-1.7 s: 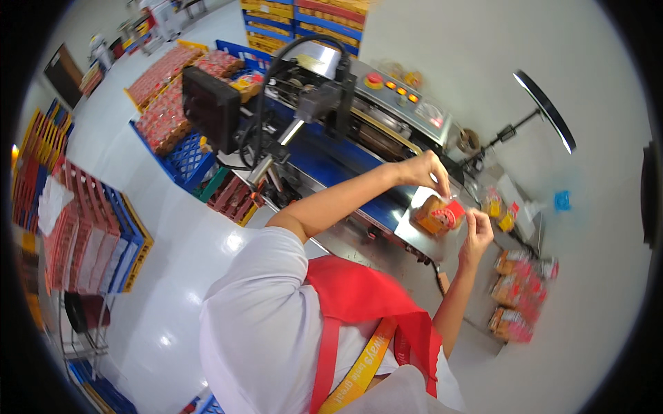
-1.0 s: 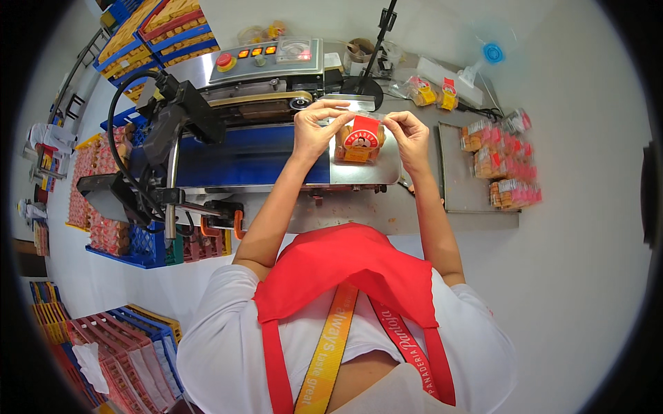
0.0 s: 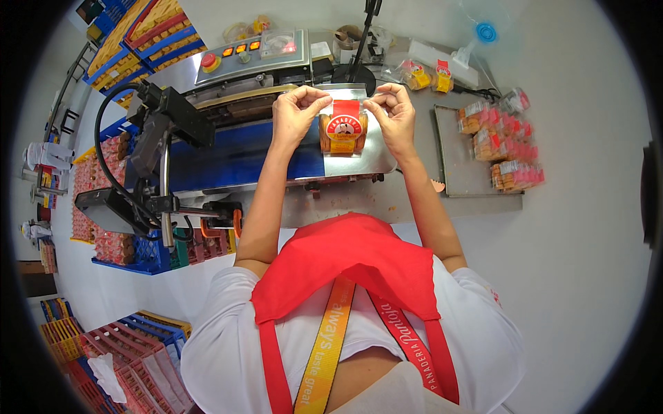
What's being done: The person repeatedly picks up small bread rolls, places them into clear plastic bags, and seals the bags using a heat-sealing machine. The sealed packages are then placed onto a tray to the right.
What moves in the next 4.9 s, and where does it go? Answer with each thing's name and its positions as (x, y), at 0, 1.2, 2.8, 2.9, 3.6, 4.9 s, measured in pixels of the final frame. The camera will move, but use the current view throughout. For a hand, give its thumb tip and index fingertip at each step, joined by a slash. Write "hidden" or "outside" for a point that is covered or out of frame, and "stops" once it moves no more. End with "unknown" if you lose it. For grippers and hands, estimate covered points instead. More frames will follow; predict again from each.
clear bag of bread rolls with red and yellow label: (343, 129) (349, 121) (305, 125) (304, 124) (267, 130) (267, 130)
clear bag of bread rolls with red and yellow label: (468, 120) (468, 120) (468, 120) (468, 120) (468, 130) (356, 112)
left hand: (329, 100)/(325, 98) (332, 91)/(328, 86) (291, 139)/(285, 115) (290, 138)/(284, 116) (332, 140)/(326, 106) (340, 104)/(336, 101)
right hand: (367, 102)/(378, 90) (360, 93)/(375, 80) (306, 105)/(306, 90) (311, 104)/(310, 90) (479, 122)/(484, 120) (376, 104)/(377, 103)

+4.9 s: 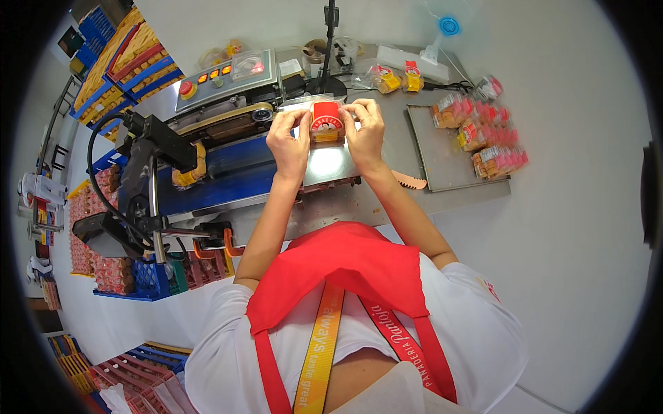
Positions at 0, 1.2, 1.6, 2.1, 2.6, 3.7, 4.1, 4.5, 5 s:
clear bag of bread rolls with red and yellow label: (326, 121) (321, 125) (320, 123) (318, 126) (317, 127) (283, 141) (272, 138) (171, 178) (171, 178)
clear bag of bread rolls with red and yellow label: (469, 137) (469, 137) (469, 137) (469, 137) (469, 137) (469, 137) (471, 135) (471, 140) (396, 106)
left hand: (308, 115)/(304, 112) (301, 114)/(306, 108) (305, 109)/(305, 105) (303, 109)/(299, 96) (296, 104)/(295, 99) (272, 151)/(262, 127) (249, 156)/(242, 132) (338, 139)/(348, 117) (371, 105)/(374, 95)
right hand: (343, 111)/(344, 109) (343, 104)/(340, 104) (342, 107)/(339, 104) (338, 105)/(345, 96) (327, 102)/(336, 95) (272, 126)/(282, 118) (470, 125)/(473, 123) (471, 131)/(472, 128) (427, 72)/(436, 59)

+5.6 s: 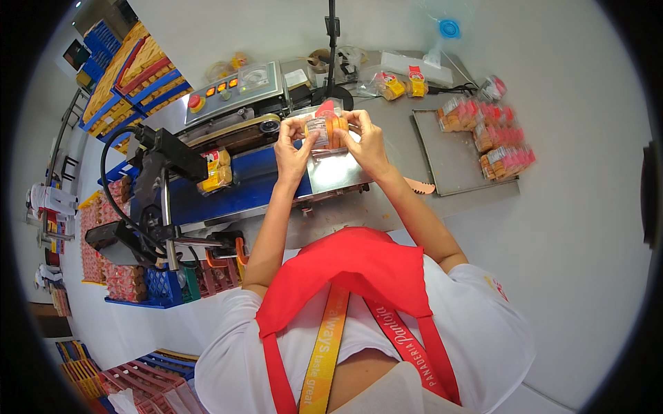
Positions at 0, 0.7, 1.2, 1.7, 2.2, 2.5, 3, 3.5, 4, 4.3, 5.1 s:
clear bag of bread rolls with red and yellow label: (326, 129) (328, 137) (328, 136) (325, 143) (322, 135) (319, 139) (292, 142) (276, 148) (247, 157) stops
clear bag of bread rolls with red and yellow label: (490, 165) (490, 165) (490, 165) (490, 165) (490, 165) (490, 165) (490, 165) (493, 159) (407, 110) (371, 118) (327, 128)
left hand: (316, 131)/(301, 121) (310, 122)/(310, 119) (308, 120)/(308, 116) (304, 120)/(296, 110) (301, 115)/(302, 112) (297, 126)/(298, 115) (271, 165)/(262, 144) (261, 152)/(252, 129) (405, 127)/(397, 99) (338, 100)/(364, 102) (313, 123)/(305, 120)
right hand: (337, 129)/(347, 118) (344, 117)/(343, 116) (344, 112)/(342, 111) (340, 113)/(352, 100) (328, 111)/(329, 111) (309, 126)/(308, 118) (306, 121)/(308, 110) (496, 159)/(501, 157) (416, 85)/(420, 100) (402, 79)/(403, 94) (340, 117)/(348, 108)

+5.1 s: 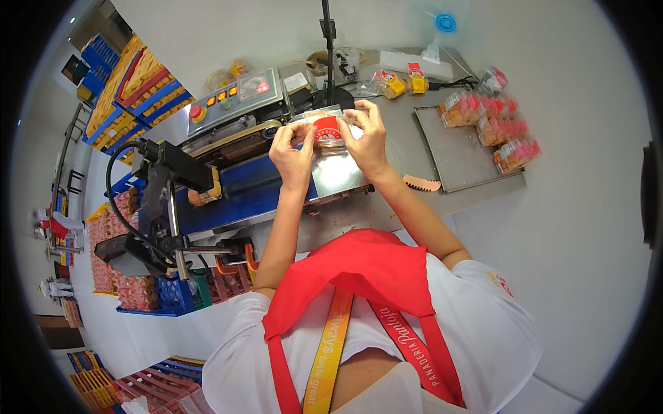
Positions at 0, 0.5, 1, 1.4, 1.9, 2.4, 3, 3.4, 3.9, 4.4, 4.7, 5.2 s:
clear bag of bread rolls with red and yellow label: (328, 132) (328, 127) (330, 136) (331, 136) (331, 146) (328, 138) (297, 155) (284, 155) (240, 171) stops
clear bag of bread rolls with red and yellow label: (503, 158) (503, 158) (503, 158) (503, 158) (503, 158) (503, 158) (503, 158) (503, 158) (482, 140) (366, 120) (333, 111) (337, 135)
left hand: (314, 128)/(306, 125) (311, 121)/(309, 118) (312, 120)/(314, 117) (312, 120)/(313, 117) (309, 127)/(298, 112) (305, 120)/(303, 116) (293, 167)/(283, 144) (269, 175)/(262, 154) (368, 161)/(369, 122) (343, 104)/(363, 105) (316, 116)/(320, 98) (321, 130)/(316, 126)
right hand: (340, 121)/(348, 111) (346, 114)/(348, 113) (345, 111)/(343, 112) (345, 114)/(343, 113) (344, 123)/(352, 106) (330, 114)/(333, 111) (281, 143)/(293, 137) (479, 111)/(485, 112) (485, 124)/(490, 124) (411, 71)/(413, 45) (346, 126)/(381, 81) (353, 124)/(356, 119)

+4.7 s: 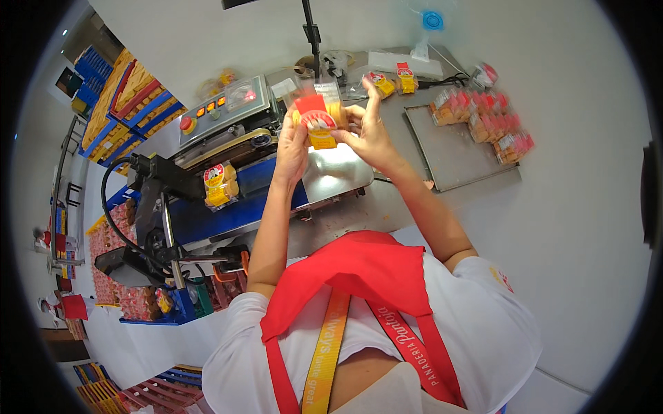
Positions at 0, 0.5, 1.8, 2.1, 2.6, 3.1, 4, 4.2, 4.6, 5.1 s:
clear bag of bread rolls with red and yellow label: (319, 117) (324, 140) (319, 151) (319, 154) (317, 158) (316, 164) (307, 149) (297, 157) (283, 160) (266, 162)
left hand: (302, 123)/(306, 104) (308, 136)/(303, 133) (300, 131)/(300, 126) (301, 136)/(300, 131) (302, 140)/(301, 135) (296, 143)/(289, 131) (300, 124)/(297, 122) (298, 144)/(297, 136) (276, 178)/(270, 158) (249, 188)/(244, 167)
right hand: (332, 131)/(366, 84) (339, 129)/(342, 123) (336, 126)/(333, 125) (337, 126)/(335, 125) (334, 131)/(334, 132) (330, 131)/(344, 111) (323, 121)/(321, 120) (302, 136)/(303, 126) (276, 148)/(277, 137) (516, 143)/(521, 138)

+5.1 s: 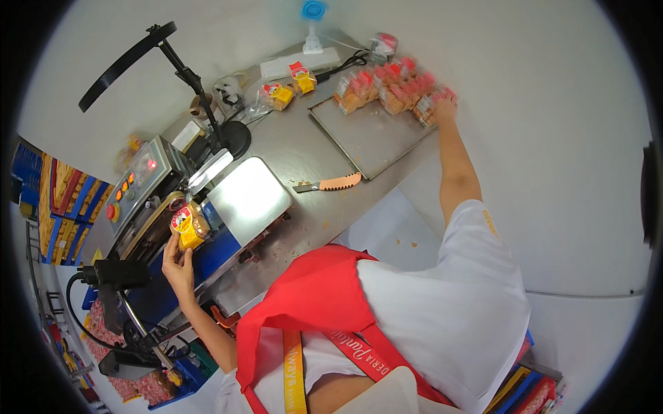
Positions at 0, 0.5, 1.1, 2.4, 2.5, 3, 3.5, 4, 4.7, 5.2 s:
clear bag of bread rolls with red and yellow label: (190, 224) (134, 310) (134, 310) (134, 310) (134, 310) (134, 310) hidden hidden hidden hidden
clear bag of bread rolls with red and yellow label: (428, 110) (330, 105) (228, 140) (288, 91) (297, 85) (276, 97) (214, 154) (231, 178) (233, 183) (233, 187)
left hand: (188, 250)/(176, 232) (317, 153)/(296, 113) (208, 152)/(224, 132) (294, 118)/(296, 84) (304, 99)/(304, 78) (264, 76)/(290, 75) (218, 160)/(208, 146) (227, 178)/(210, 179) (211, 177)/(210, 173) (209, 181)/(201, 175)
right hand: (436, 100)/(439, 93) (338, 71)/(349, 80) (250, 128)/(270, 59) (319, 93)/(301, 97) (329, 92)/(311, 95) (298, 101)/(300, 97) (225, 147)/(229, 92) (238, 165)/(242, 157) (238, 155)/(237, 155) (240, 159)/(241, 146)

